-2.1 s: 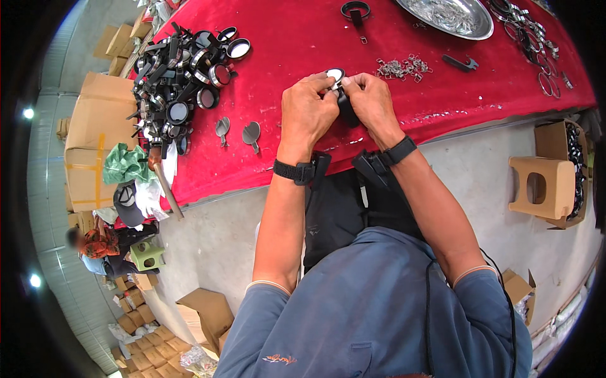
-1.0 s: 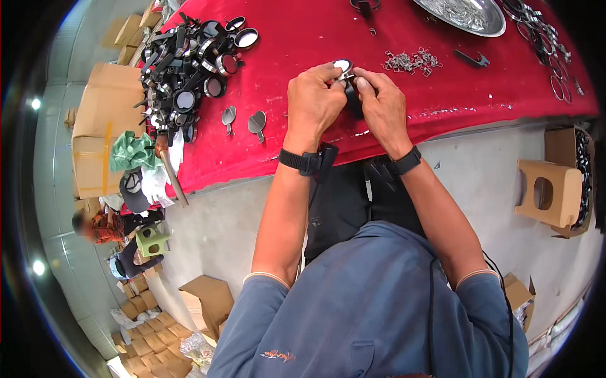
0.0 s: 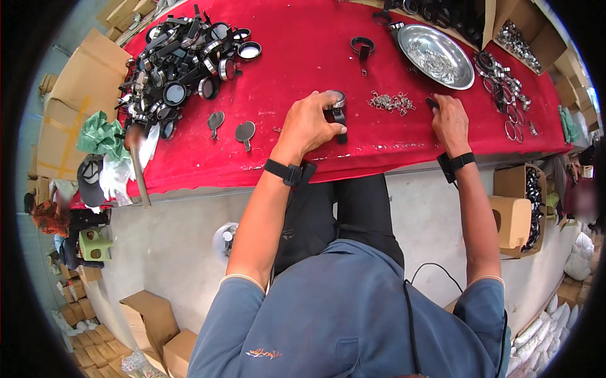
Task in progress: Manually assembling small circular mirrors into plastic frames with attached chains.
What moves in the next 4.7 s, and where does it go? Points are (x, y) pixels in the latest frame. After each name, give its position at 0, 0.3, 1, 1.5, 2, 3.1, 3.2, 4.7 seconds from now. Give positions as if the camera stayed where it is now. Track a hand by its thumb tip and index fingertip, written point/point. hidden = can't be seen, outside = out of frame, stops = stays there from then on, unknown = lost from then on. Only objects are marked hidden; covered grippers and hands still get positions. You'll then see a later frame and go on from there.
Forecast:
black handled ring frame with shiny disc: (336, 106) (340, 104) (340, 102) (340, 105) (332, 104) (169, 24) (169, 24) hidden
black handled ring frame with metal band: (363, 47) (363, 47) (363, 47) (363, 47) (363, 47) (363, 47) (363, 47) (352, 101)
small black hand tool: (433, 103) (427, 100) (343, 103) (341, 109) (368, 107) (443, 100) (444, 102) (454, 107)
left hand: (342, 127)/(333, 99) (348, 128)/(337, 97) (338, 115)/(339, 99) (345, 122)/(339, 99) (346, 127)/(331, 92) (172, 12)/(153, 8) (190, 7)/(172, 1) (296, 139)/(294, 134)
right hand: (435, 105)/(433, 93) (432, 105)/(430, 96) (342, 111)/(353, 102) (347, 113)/(352, 107) (377, 113)/(377, 105) (446, 109)/(445, 98) (448, 111)/(447, 99) (348, 119)/(359, 118)

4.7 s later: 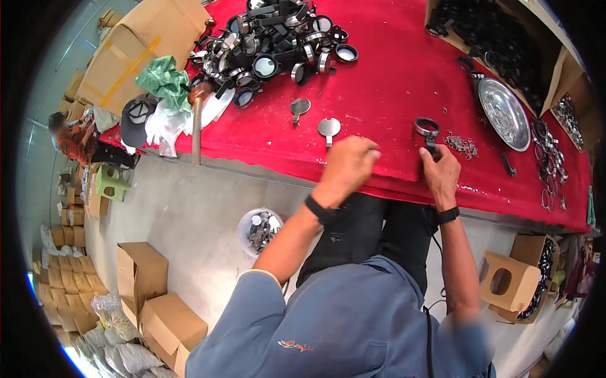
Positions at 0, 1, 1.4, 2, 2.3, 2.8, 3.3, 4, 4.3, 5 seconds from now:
round mirror disc with tab: (329, 128) (407, 132) (432, 126) (426, 126) (430, 128) stops
small wire spring clip: (444, 110) (444, 110) (444, 110) (444, 110) (444, 110) (444, 110) (444, 110) (442, 110) (443, 113) (452, 147)
left hand: (375, 151)/(372, 146) (406, 128)/(402, 119) (413, 119)/(405, 113) (425, 137)/(418, 116) (425, 138)/(423, 122) (421, 139)/(421, 126) (421, 145)/(424, 122) (428, 158)/(426, 131) stops
right hand: (421, 148)/(428, 150) (417, 152)/(418, 143) (441, 139)/(443, 131) (434, 134)/(438, 131) (434, 137)/(436, 134) (436, 130)/(438, 138) (430, 130)/(431, 135) (439, 108)/(443, 106) (443, 113)/(444, 110) (457, 147)/(452, 141)

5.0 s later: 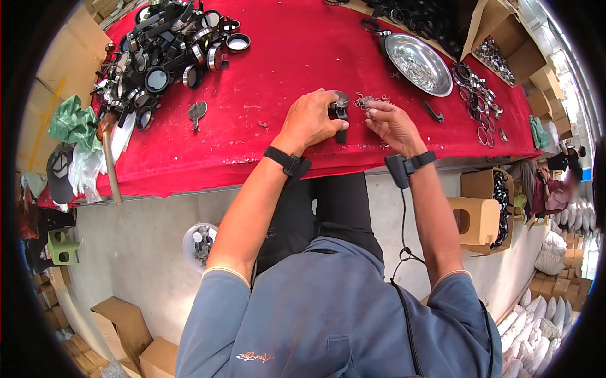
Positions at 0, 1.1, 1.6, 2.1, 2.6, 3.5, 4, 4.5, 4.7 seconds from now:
small wire spring clip: (366, 110) hidden hidden (344, 104) hidden hidden hidden hidden hidden
thin metal pin: hidden hidden hidden hidden hidden hidden (421, 76) (372, 109) (368, 116)
left hand: (344, 124)/(337, 98) (323, 108)/(327, 100) (318, 108)/(326, 100) (329, 107)/(337, 95) stops
right hand: (372, 108)/(366, 104) (333, 116)/(332, 112) (333, 112)/(331, 99) (343, 110)/(345, 101) (345, 120)/(349, 108) (411, 80)/(411, 81) (419, 76)/(419, 76) (377, 110)/(371, 107) (371, 117)/(364, 110)

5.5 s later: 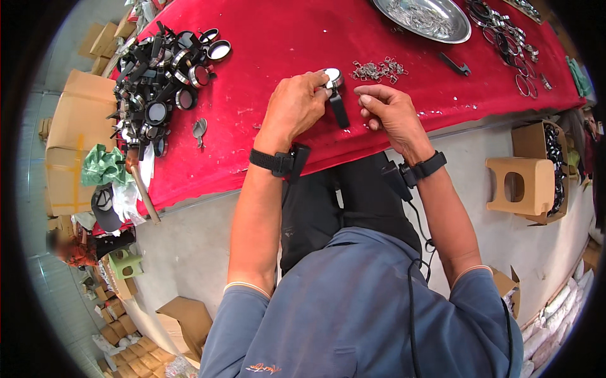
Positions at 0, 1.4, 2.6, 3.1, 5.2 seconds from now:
thin metal pin: (358, 95) (336, 84) (337, 83) (337, 84) (345, 97)
right hand: (361, 97)/(354, 92) (341, 84)/(336, 81) (345, 85)/(346, 83) (346, 88)/(346, 85) (352, 96)/(349, 90)

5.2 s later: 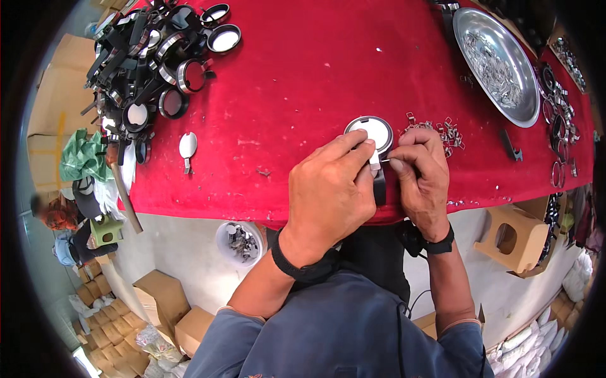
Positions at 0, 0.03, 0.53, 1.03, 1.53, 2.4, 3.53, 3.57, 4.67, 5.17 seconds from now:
black handled ring frame with metal band: (373, 147) (373, 148) (373, 146) (370, 144) (365, 145) (377, 140) (383, 136) (383, 136) (387, 177) (234, 102)
round mirror disc with tab: (370, 134) (370, 134) (371, 133) (368, 131) (363, 129) (376, 128) (379, 125) (379, 125) (400, 163) (229, 90)
small black hand tool: (510, 146) (510, 146) (510, 146) (510, 146) (510, 146) (505, 134) (394, 142) (395, 143) (458, 144) (456, 145)
thin metal pin: (385, 161) (385, 161) (381, 158) (368, 157) hidden hidden hidden hidden hidden hidden
left hand: (365, 164)/(372, 143) (364, 164)/(371, 143) (361, 163)/(368, 140) (354, 163)/(361, 141) (347, 161)/(353, 138) (365, 148)/(368, 127) (382, 158)/(380, 127) (382, 159)/(381, 128) (370, 228)/(377, 144) (252, 139)/(226, 93)
right hand: (393, 160)/(394, 155) (392, 161)/(393, 156) (393, 167)/(391, 153) (382, 186)/(376, 155) (397, 168)/(397, 150) (505, 138)/(509, 128) (379, 151)/(401, 147) (380, 151)/(402, 147) (461, 142)/(456, 133) (459, 144)/(453, 137)

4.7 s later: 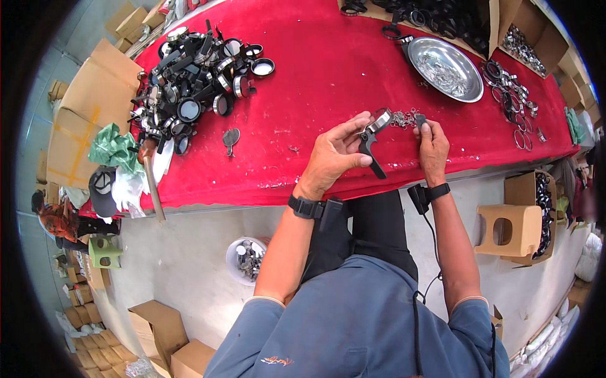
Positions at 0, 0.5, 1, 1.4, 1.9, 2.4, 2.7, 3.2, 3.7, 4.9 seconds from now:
black handled ring frame with metal band: (374, 130) (281, 95) (164, 51) hidden hidden hidden hidden hidden hidden hidden
round mirror disc with tab: (380, 120) (279, 88) (162, 47) hidden hidden hidden hidden hidden hidden hidden
small black hand tool: (420, 122) (420, 124) (416, 125) (431, 126) (448, 128) stops
black handled ring frame: hidden hidden (406, 45) (406, 45) (406, 45) (358, 71) (334, 72) stops
black handled ring frame: (391, 31) (391, 31) (391, 31) (391, 31) (391, 31) (391, 31) (391, 31) (385, 32) (354, 61) (350, 70)
black handled ring frame with metal band: hidden hidden hidden (419, 21) (419, 21) (419, 21) (427, 19) (410, 28) (380, 62) (333, 165)
left hand: (370, 162)/(366, 116) (289, 121)/(277, 88) (176, 62)/(165, 42) (222, 67)/(217, 47) (302, 176)/(294, 156) (309, 179)/(293, 163) (306, 183)/(293, 167) (304, 178)/(294, 162) (303, 173)/(295, 157) (300, 153)/(328, 152)
right hand: (423, 122)/(420, 120) (423, 126)/(419, 124) (419, 127)/(416, 125) (441, 128)/(442, 119) (420, 36)/(423, 31) (405, 24)/(407, 27) (418, 33)/(414, 31) (394, 42)/(394, 36) (363, 74)/(363, 73) (358, 187)/(340, 177)

